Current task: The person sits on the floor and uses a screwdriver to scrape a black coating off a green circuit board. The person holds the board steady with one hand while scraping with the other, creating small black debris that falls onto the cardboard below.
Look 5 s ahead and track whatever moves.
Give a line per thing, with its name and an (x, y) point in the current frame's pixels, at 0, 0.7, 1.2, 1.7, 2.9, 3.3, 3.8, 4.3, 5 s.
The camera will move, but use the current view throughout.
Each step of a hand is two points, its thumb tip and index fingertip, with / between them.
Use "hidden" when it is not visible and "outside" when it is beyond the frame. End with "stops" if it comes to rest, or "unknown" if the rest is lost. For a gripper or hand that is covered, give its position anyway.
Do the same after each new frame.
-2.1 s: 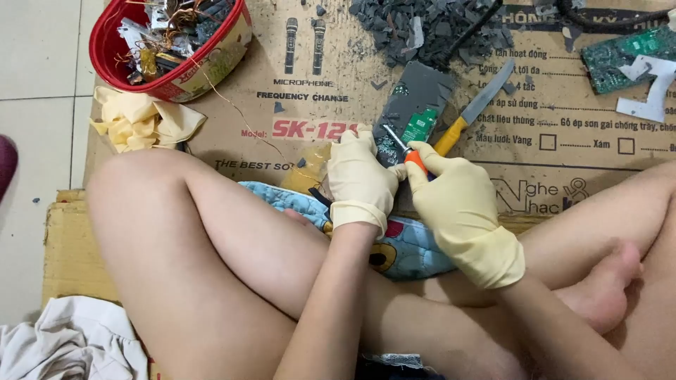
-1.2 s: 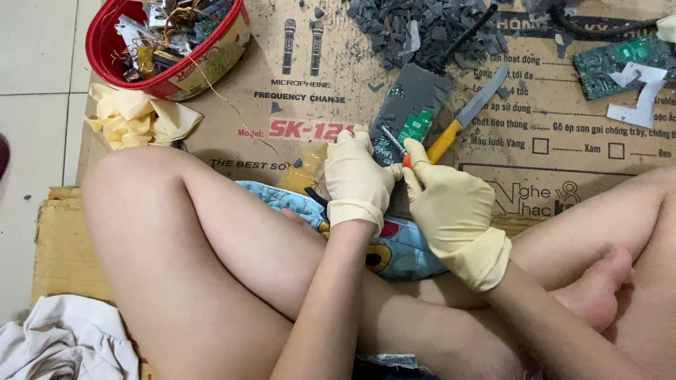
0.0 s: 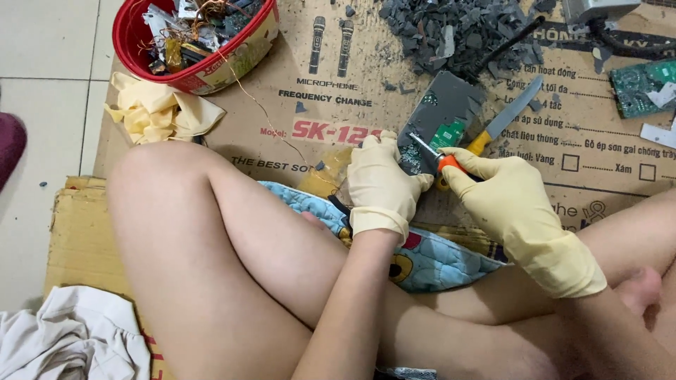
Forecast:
orange-handled screwdriver: (448, 163) (448, 165) (448, 163) (418, 145) (448, 176) (439, 174) (390, 127) (477, 157) (439, 179)
dark-coated green circuit board: (434, 129) (437, 130) (436, 129) (448, 117) (436, 136) (432, 135) (444, 107) (445, 134) (430, 131)
left hand: (425, 180)/(395, 152) (432, 185)/(396, 157) (430, 184)/(396, 150) (420, 165)/(406, 156) (422, 187)/(387, 163) (424, 191)/(390, 165) (425, 186)/(390, 162) (393, 119)/(385, 121) (407, 174)/(387, 164)
right hand: (453, 175)/(457, 160) (448, 170)/(449, 160) (454, 160)/(453, 161) (414, 155)/(413, 129) (452, 185)/(449, 177) (438, 176)/(446, 165) (382, 138)/(388, 117) (483, 167)/(475, 150) (443, 192)/(441, 172)

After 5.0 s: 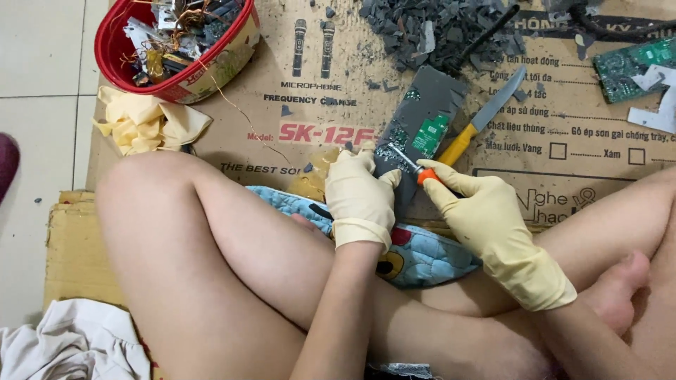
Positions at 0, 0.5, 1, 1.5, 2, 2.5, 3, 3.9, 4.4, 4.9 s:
orange-handled screwdriver: (427, 176) (414, 174) (409, 178) (424, 157) (422, 181) (425, 178) (422, 169) (440, 151) (429, 160) (433, 162)
left hand: (397, 173)/(377, 164) (402, 173)/(380, 170) (404, 170)/(382, 166) (406, 173)/(383, 166) (404, 173)/(381, 166) (403, 173)/(380, 165) (400, 173)/(378, 165) (404, 151)/(385, 150) (407, 183)/(373, 170) (407, 189)/(371, 169)
right hand: (430, 189)/(429, 170) (410, 179)/(414, 160) (407, 184)/(415, 171) (423, 168)/(427, 147) (423, 192)/(428, 173) (426, 189)/(430, 170) (419, 175)/(429, 162) (443, 161)/(446, 142) (425, 169)/(434, 150) (428, 173)/(436, 153)

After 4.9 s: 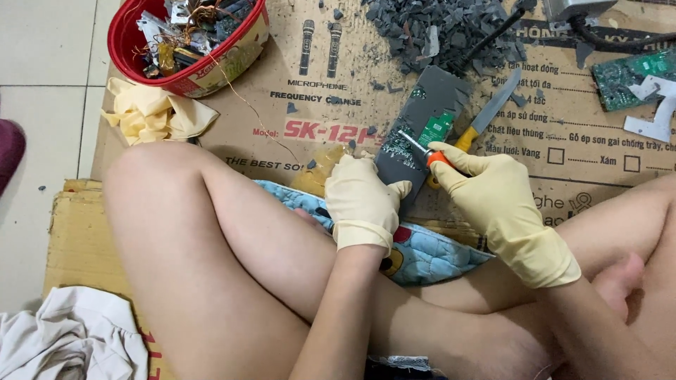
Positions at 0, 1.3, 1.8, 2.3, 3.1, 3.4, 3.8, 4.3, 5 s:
orange-handled screwdriver: (436, 159) (389, 119) (428, 147) (446, 143) (443, 124) (445, 124) (435, 137) (313, 144) (446, 127)
dark-coated green circuit board: (420, 131) (434, 99) (417, 126) (424, 124) (418, 133) (419, 134) (419, 130) (412, 105) (418, 121)
left hand: (409, 187)/(373, 166) (402, 180)/(386, 172) (409, 185)/(376, 173) (404, 179)/(379, 166) (420, 191)/(379, 171) (419, 188)/(379, 170) (414, 189)/(376, 169) (342, 145)/(356, 138) (416, 192)/(371, 149)
right hand: (431, 171)/(439, 151) (382, 117)/(386, 115) (428, 158)/(435, 141) (450, 155)/(447, 136) (448, 135)/(440, 115) (448, 132)/(447, 120) (433, 127)/(432, 138) (315, 153)/(312, 125) (442, 130)/(450, 118)

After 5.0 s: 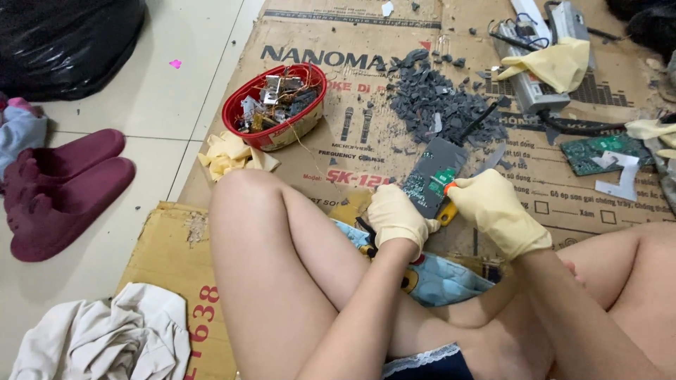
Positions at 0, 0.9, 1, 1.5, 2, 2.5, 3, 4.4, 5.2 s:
orange-handled screwdriver: (450, 189) (435, 195) (434, 190) (433, 183) (438, 171) (448, 171) (454, 187) (447, 182) (478, 158)
left hand: (429, 234)/(394, 201) (418, 216)/(397, 201) (404, 194)/(395, 198) (403, 193)/(398, 198) (411, 198)/(395, 193) (420, 211)/(393, 194) (433, 230)/(394, 199) stops
right hand: (447, 190)/(453, 184) (438, 192)/(439, 187) (434, 191)/(437, 183) (434, 180)/(437, 179) (439, 170)/(442, 166) (445, 171)/(450, 167) (453, 188)/(458, 186) (440, 185)/(446, 179) (478, 156)/(479, 161)

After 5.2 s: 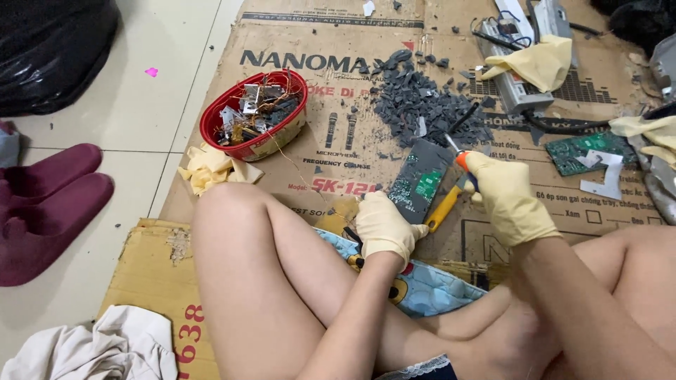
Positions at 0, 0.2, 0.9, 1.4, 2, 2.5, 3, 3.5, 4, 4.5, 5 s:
orange-handled screwdriver: (464, 159) (441, 185) (430, 186) (431, 185) (434, 186) (436, 198) (435, 198) (437, 197) (429, 182) stops
right hand: (463, 157)/(464, 161) (445, 176)/(448, 174) (429, 184)/(435, 182) (428, 183)/(432, 181) (433, 184)/(436, 182) (433, 198)/(437, 194) (436, 198)/(440, 195) (432, 198)/(435, 191) (425, 184)/(427, 178) (430, 182)/(437, 187) (438, 176)/(439, 190)

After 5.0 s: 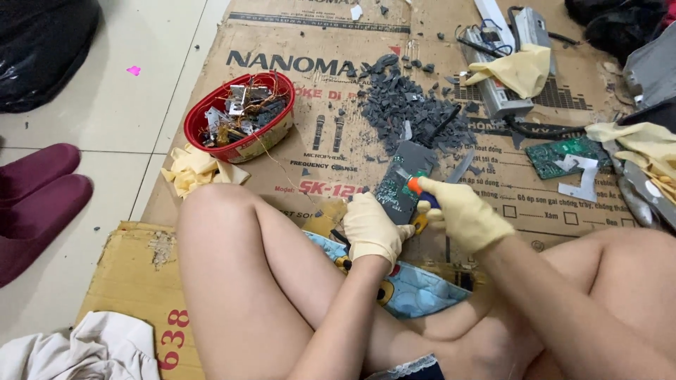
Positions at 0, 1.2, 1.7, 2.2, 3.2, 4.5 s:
orange-handled screwdriver: (416, 186) (429, 188) (425, 187) (423, 197) (416, 193) (460, 184)
dark-coated green circuit board: (401, 186) (402, 184) (402, 184) (401, 183) (405, 185) (413, 179)
left hand: (412, 234)/(371, 209) (410, 235)/(371, 212) (412, 234)/(372, 208) (412, 231)/(370, 206) (419, 231)/(375, 205) (420, 210)/(388, 191)
right hand: (424, 178)/(426, 192) (432, 192)/(430, 182) (433, 195)/(426, 176) (420, 202)/(422, 188) (420, 190)/(423, 202) (461, 188)/(463, 178)

